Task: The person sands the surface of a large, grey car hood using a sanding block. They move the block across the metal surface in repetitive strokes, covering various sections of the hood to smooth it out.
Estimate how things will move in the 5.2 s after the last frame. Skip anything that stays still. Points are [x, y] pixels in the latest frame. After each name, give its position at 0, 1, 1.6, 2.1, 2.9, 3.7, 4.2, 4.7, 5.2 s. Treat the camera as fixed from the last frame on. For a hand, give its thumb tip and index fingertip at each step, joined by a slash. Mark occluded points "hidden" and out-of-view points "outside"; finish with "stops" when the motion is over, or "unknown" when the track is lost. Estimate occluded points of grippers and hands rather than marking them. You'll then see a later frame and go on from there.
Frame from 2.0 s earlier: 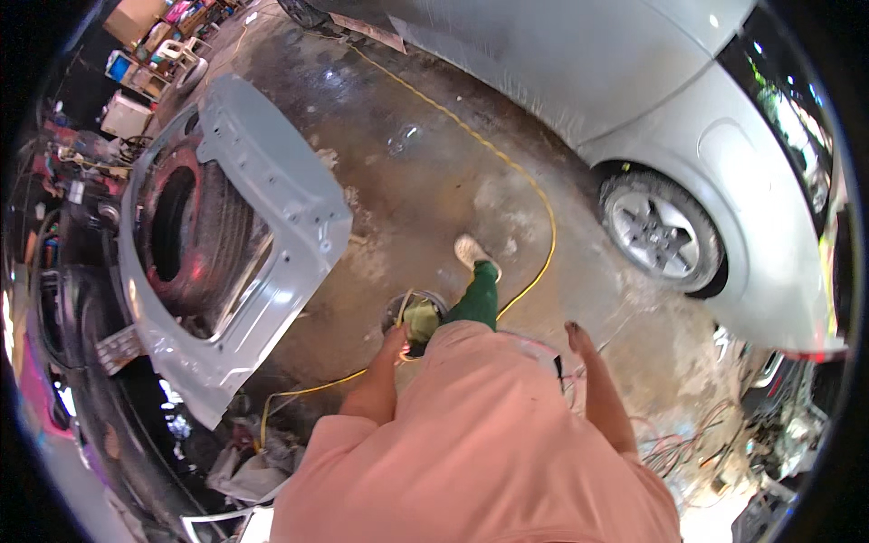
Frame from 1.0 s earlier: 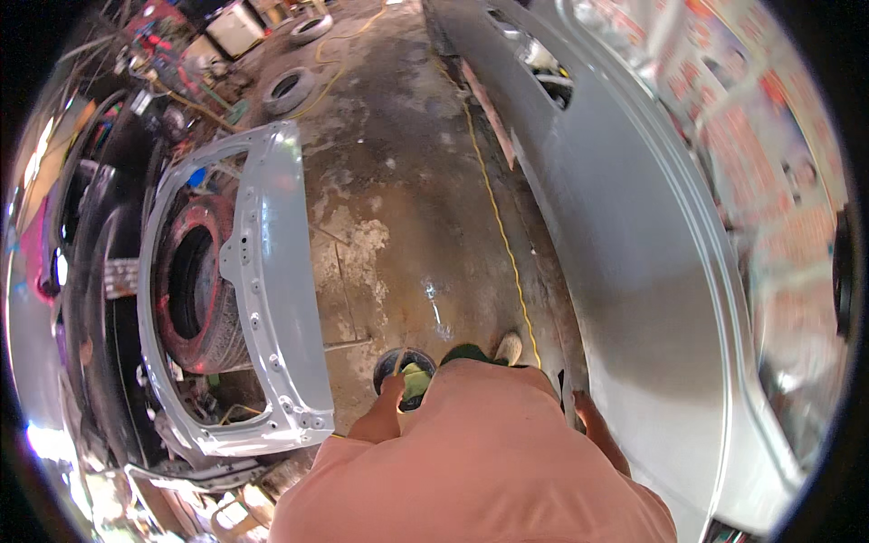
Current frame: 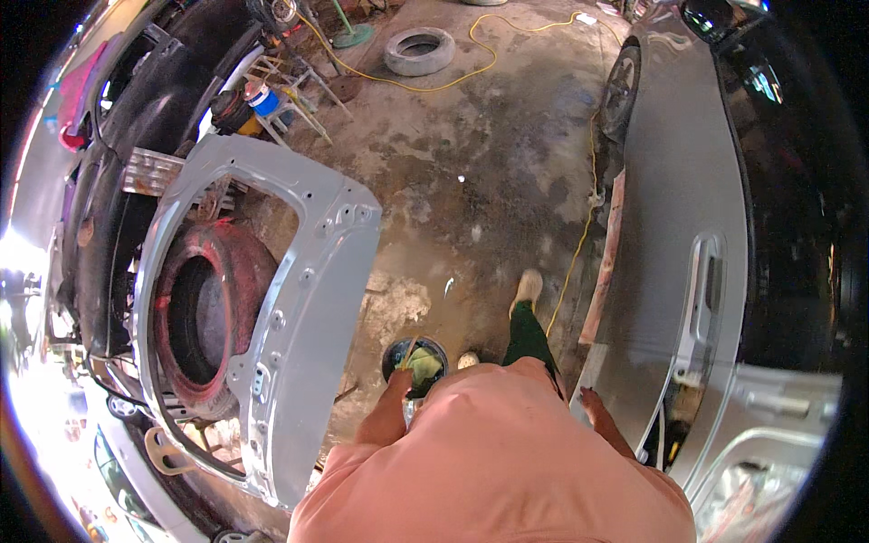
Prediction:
paint-stained bucket with yellow handle: [414, 365] [411, 238] [342, 121] [289, 58] [279, 55] [284, 67] stops
left hand: [411, 370]/[412, 377] [424, 222]/[418, 222] [323, 93]/[332, 102] [268, 32]/[273, 38] [260, 29]/[264, 35] [282, 61]/[284, 70] [404, 77]/[410, 79] [458, 100]/[459, 97] [510, 145]/[510, 143]
right hand: [575, 392]/[576, 391] [526, 119]/[537, 127] [450, 65]/[458, 70] [375, 33]/[380, 37] [307, 27]/[308, 32] [285, 49]/[279, 57] [287, 49]/[276, 52] [339, 85]/[329, 94] [380, 140]/[379, 141]

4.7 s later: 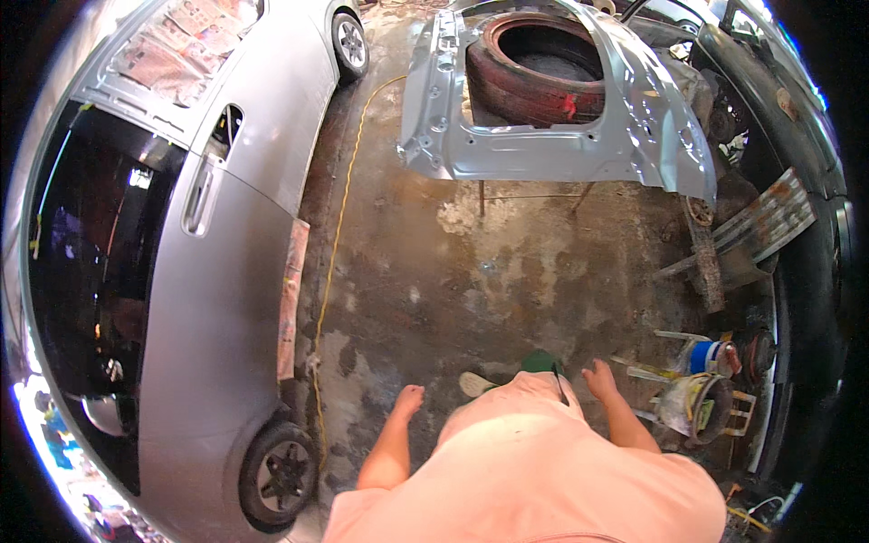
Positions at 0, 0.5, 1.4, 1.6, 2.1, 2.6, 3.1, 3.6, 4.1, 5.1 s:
large grey car hood panel: [570, 102] [570, 102] [570, 102] [570, 102] [570, 102] [506, 114] [506, 111] [508, 110] [495, 112] [459, 137]
left hand: [421, 387]/[423, 395] [353, 333]/[356, 340] [319, 158]/[317, 163] [354, 130]/[353, 134] [415, 113]/[414, 115] [424, 88]/[423, 88] [421, 85]/[420, 84] [416, 87]/[416, 86] [410, 90]/[409, 89] [420, 103]/[421, 103]
right hand: [583, 372]/[595, 360] [514, 333]/[518, 336] [414, 235]/[416, 243] [421, 204]/[427, 212] [434, 205]/[435, 217] [423, 205]/[423, 217] [416, 203]/[416, 216] [414, 202]/[415, 215] stops

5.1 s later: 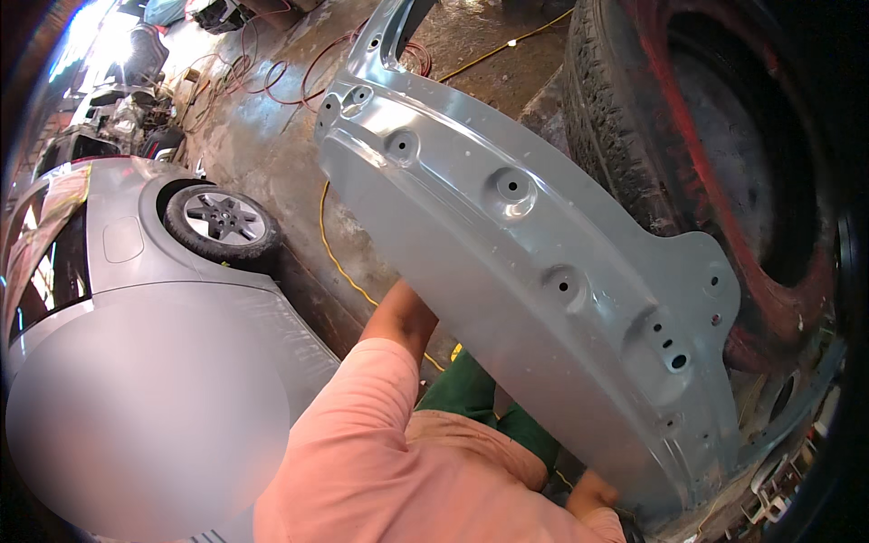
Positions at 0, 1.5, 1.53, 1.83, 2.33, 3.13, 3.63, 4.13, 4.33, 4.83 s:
large grey car hood panel: [611, 258] [732, 174] stops
left hand: [490, 249]/[479, 241] outside outside outside [730, 525]/[734, 514] unknown
right hand: [635, 393]/[640, 393] [550, 530]/[545, 526] [557, 531]/[552, 526] [605, 538]/[603, 531] [630, 535]/[624, 534] [812, 404]/[808, 405] unknown

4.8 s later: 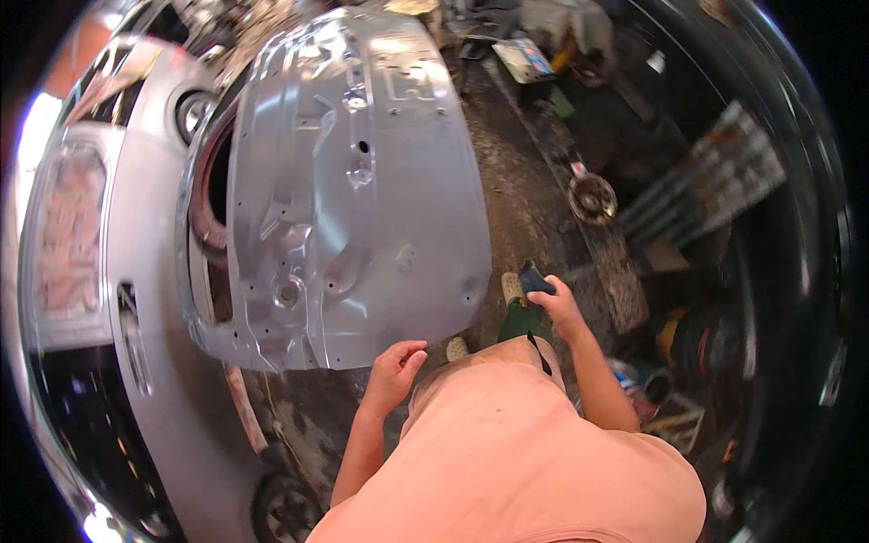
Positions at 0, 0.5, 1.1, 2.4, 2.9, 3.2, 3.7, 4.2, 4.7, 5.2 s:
dark sanding block: [535, 281] [427, 318] [567, 472] [373, 196] [364, 245] [375, 184] [368, 235] [383, 224] [360, 305] [358, 342]
left hand: [421, 356]/[421, 345] [468, 392]/[462, 386] [578, 456]/[582, 452] [384, 354]/[396, 351] [388, 349]/[403, 343] [389, 346]/[406, 341] [391, 345]/[408, 340] [394, 345]/[410, 339] [395, 345]/[409, 338] [384, 362]/[402, 347]
right hand: [531, 295]/[536, 289] [439, 297]/[416, 296] [486, 426]/[475, 434] [360, 228]/[364, 196] [344, 268]/[362, 234] [352, 185]/[372, 168] [351, 246]/[370, 215] [371, 245]/[377, 212] [385, 328]/[369, 303] [401, 351]/[375, 344]

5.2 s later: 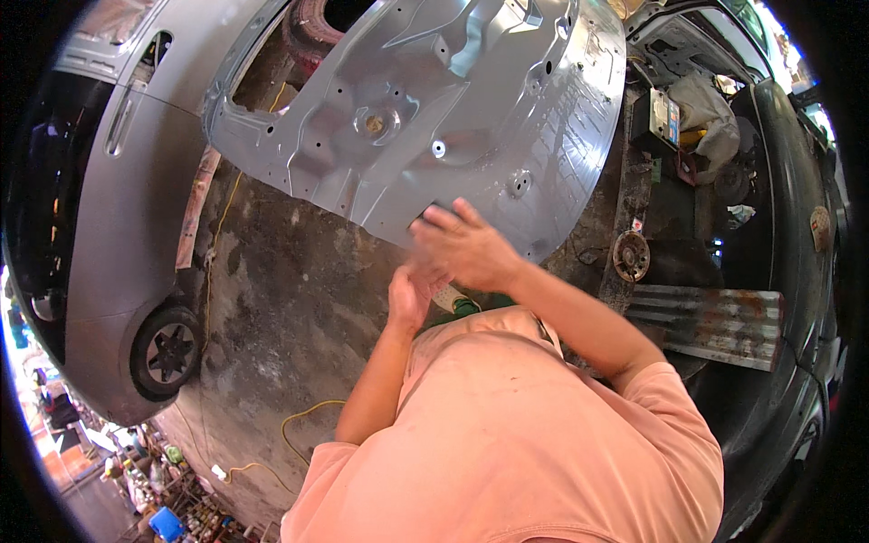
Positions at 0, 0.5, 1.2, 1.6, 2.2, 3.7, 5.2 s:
dark sanding block: [433, 223] [511, 207] [455, 197] [506, 219] [523, 161] [532, 162] [559, 172]
left hand: [409, 258]/[434, 255] [386, 253]/[436, 260] [402, 241]/[426, 246] [402, 241]/[422, 242] [396, 247]/[412, 247] [390, 253]/[407, 254] [385, 252]/[399, 253]
right hand: [444, 259]/[423, 235] [481, 250]/[482, 212] [442, 246]/[439, 203] [502, 257]/[494, 222] [508, 200]/[515, 164] [520, 187]/[525, 150] [538, 191]/[553, 162]

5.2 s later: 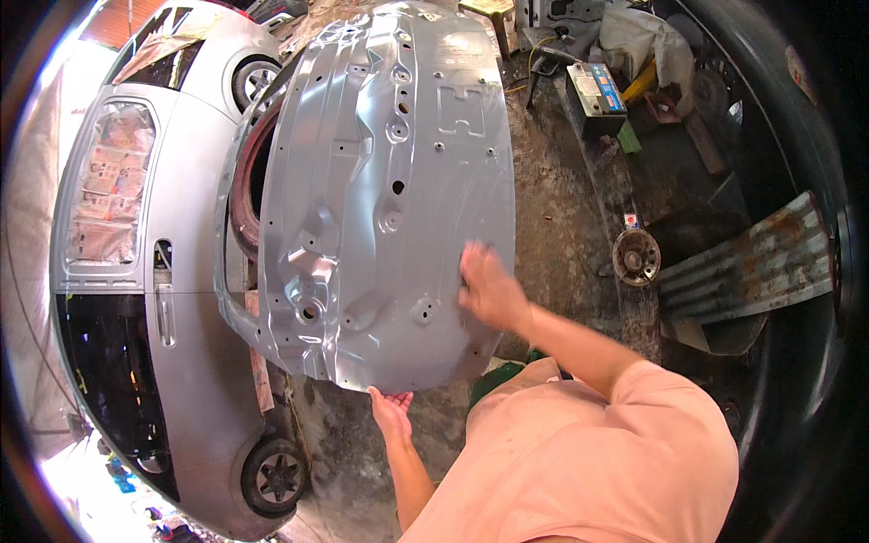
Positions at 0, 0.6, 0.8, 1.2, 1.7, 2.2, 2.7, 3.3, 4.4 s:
dark sanding block: [477, 261] [500, 184] [498, 225] [513, 164] [510, 167] [443, 327] [452, 338] [407, 376] [422, 382]
left hand: [367, 388]/[386, 379] [364, 386]/[382, 378] [364, 386]/[383, 379] [363, 384]/[381, 376] [365, 389]/[386, 382] [369, 378]/[394, 377] [377, 369]/[404, 372] stops
right hand: [463, 291]/[467, 255] [475, 200]/[494, 171] [472, 247]/[491, 216] [488, 180]/[507, 155] [484, 178]/[504, 153] [428, 349]/[435, 313] [434, 349]/[454, 323] [386, 392]/[399, 370] [402, 390]/[418, 372]

